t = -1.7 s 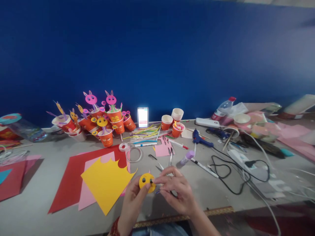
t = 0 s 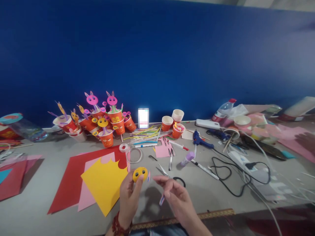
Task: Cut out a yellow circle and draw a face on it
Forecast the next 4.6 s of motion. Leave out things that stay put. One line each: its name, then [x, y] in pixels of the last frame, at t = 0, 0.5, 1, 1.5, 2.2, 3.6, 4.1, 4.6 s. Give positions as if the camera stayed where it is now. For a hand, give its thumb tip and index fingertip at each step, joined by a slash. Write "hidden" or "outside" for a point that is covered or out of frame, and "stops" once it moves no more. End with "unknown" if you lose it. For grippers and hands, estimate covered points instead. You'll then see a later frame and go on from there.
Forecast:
yellow paper circle with eyes: [140, 174] [142, 179] [143, 179] [143, 180] [145, 183] [145, 184] [150, 187] [150, 186]
small purple strip: [162, 199] [153, 193] [162, 187] [154, 203] [156, 207] [160, 175] [157, 175] [157, 175]
left hand: [143, 176]/[143, 173] [143, 180]/[144, 175] [143, 180]/[143, 174] [146, 180]/[146, 175] [148, 184]/[152, 180] [146, 183]/[146, 176] [151, 185]/[152, 178] [152, 184]/[154, 179]
right hand: [166, 192]/[166, 197] [157, 190]/[155, 192] [166, 181]/[166, 188] [161, 199]/[157, 205] [161, 199]/[160, 205] [164, 170]/[166, 177] [159, 170]/[162, 177] [157, 170]/[162, 177]

